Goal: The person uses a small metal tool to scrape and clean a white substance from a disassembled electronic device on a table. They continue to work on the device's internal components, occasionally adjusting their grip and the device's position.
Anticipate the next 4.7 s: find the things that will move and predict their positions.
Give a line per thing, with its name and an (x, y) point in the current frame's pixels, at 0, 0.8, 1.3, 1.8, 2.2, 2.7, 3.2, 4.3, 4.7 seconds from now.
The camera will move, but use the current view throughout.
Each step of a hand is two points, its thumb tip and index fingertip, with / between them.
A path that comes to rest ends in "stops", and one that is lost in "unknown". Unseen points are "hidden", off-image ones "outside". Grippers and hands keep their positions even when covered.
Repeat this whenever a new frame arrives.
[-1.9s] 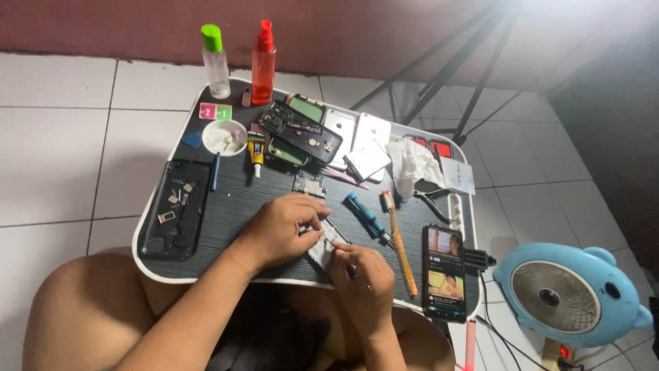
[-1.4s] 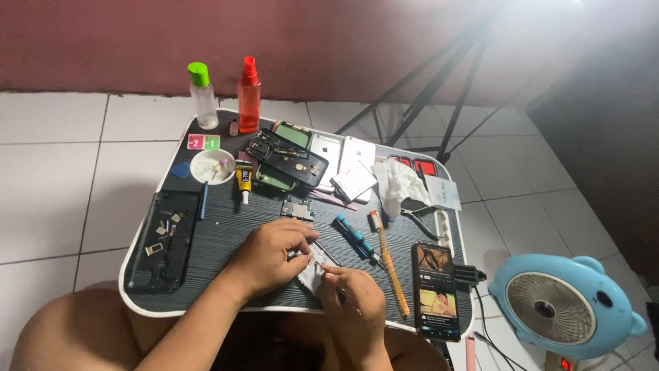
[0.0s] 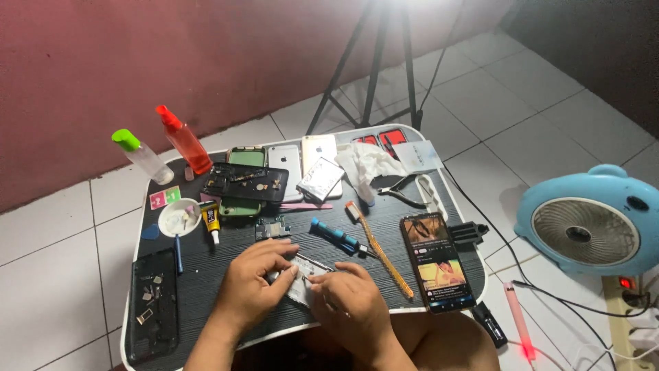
right hand: (315, 285)/(322, 296) (315, 292)/(325, 290) (317, 288)/(322, 289) (316, 288)/(315, 283) (313, 289)/(315, 286) (311, 291)/(315, 284) stops

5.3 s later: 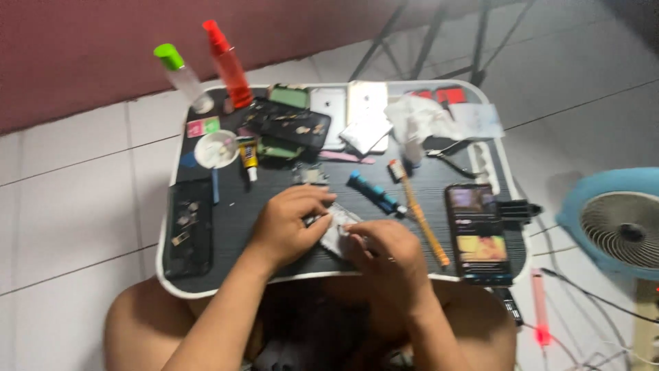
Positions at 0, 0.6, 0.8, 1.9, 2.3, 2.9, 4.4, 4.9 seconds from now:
right hand: (347, 238)/(348, 232) (342, 239)/(349, 241) (339, 242)/(355, 243) (339, 243)/(356, 245) (346, 241)/(363, 248) (342, 240)/(362, 247) (347, 239)/(355, 248) (347, 237)/(356, 248)

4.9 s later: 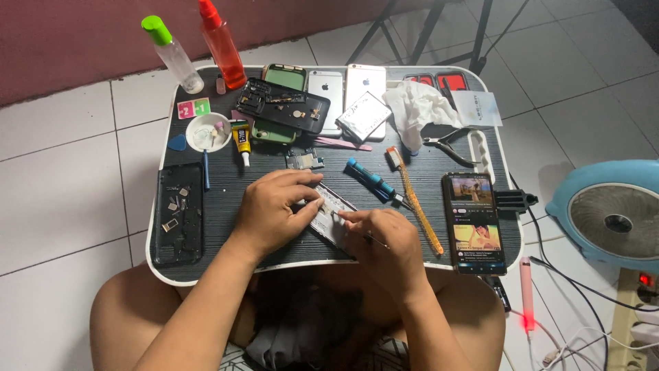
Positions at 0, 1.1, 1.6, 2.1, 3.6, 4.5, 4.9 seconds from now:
right hand: (347, 224)/(357, 236) (344, 224)/(353, 232) (344, 222)/(350, 232) (346, 225)/(354, 231) (346, 227)/(351, 230) (344, 223)/(348, 227) (346, 224)/(350, 223)

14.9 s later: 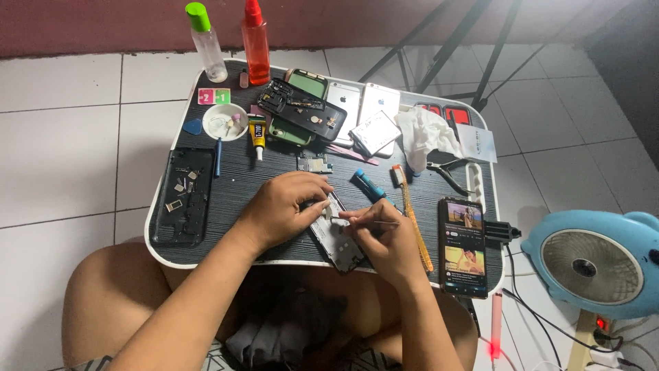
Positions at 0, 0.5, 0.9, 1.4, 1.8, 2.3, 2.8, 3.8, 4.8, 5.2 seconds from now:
disassembled silver phone frame: (332, 227) (333, 226) (332, 226) (330, 228) (331, 228) (331, 227) (333, 226) (323, 214) stops
thin metal scraping tool: (364, 221) (365, 220) (364, 221) (363, 221) (365, 223) (366, 218) (375, 219) (359, 239) (352, 245) (353, 243)
left hand: (327, 203)/(325, 204) (329, 205)/(328, 200) (322, 207)/(315, 200) (325, 231)/(321, 223) (328, 229)/(325, 221) (328, 226)/(323, 214) (328, 227)/(326, 218) (328, 206)/(325, 203) stops
right hand: (351, 225)/(355, 224) (352, 225)/(353, 222) (351, 226)/(352, 223) (348, 227)/(352, 226) (349, 227)/(354, 226) (354, 222)/(357, 220) (359, 219)/(366, 221) (343, 232)/(347, 235) (338, 226)/(342, 239) (339, 225)/(342, 238)

